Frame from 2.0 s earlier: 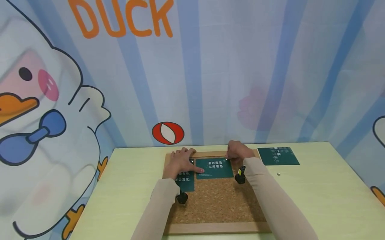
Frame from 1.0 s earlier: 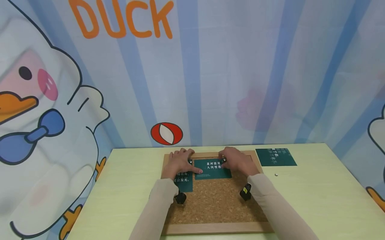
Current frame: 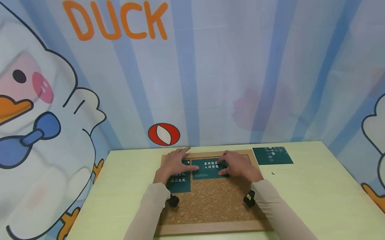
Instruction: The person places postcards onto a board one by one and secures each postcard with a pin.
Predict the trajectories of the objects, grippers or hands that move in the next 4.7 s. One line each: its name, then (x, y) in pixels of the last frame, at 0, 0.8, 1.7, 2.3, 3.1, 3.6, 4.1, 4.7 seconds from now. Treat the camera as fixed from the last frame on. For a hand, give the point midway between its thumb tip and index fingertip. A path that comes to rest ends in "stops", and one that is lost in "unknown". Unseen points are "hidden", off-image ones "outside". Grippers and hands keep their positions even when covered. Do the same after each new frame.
left hand: (193, 155) (164, 163) (163, 174) stops
right hand: (216, 165) (216, 165) (216, 165) (237, 150) (277, 159) (276, 161) (278, 160) (282, 157)

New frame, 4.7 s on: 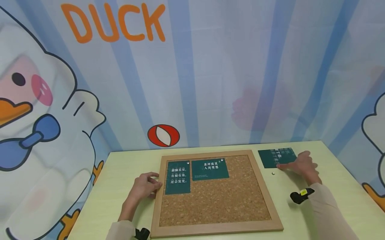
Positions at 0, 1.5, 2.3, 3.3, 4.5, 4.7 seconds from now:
green postcard with large white and faded Chinese lettering: (279, 157) (268, 156) (247, 187) (247, 191) (248, 197) (249, 197)
right hand: (283, 157) (268, 147) (242, 171) (239, 174) (239, 181) (239, 182)

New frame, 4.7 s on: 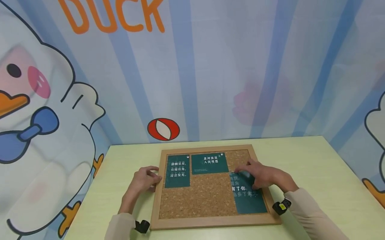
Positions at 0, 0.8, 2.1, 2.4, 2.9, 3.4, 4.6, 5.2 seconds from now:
small silver pushpin: (273, 168) (273, 168) (273, 168) (273, 168) (273, 168) hidden (274, 170) (261, 170)
left hand: (162, 169) (162, 169) (193, 169) (224, 193) (237, 208) stops
right hand: (239, 177) (238, 175) (237, 176) (237, 175) (237, 175) (238, 173) (267, 166) (255, 166)

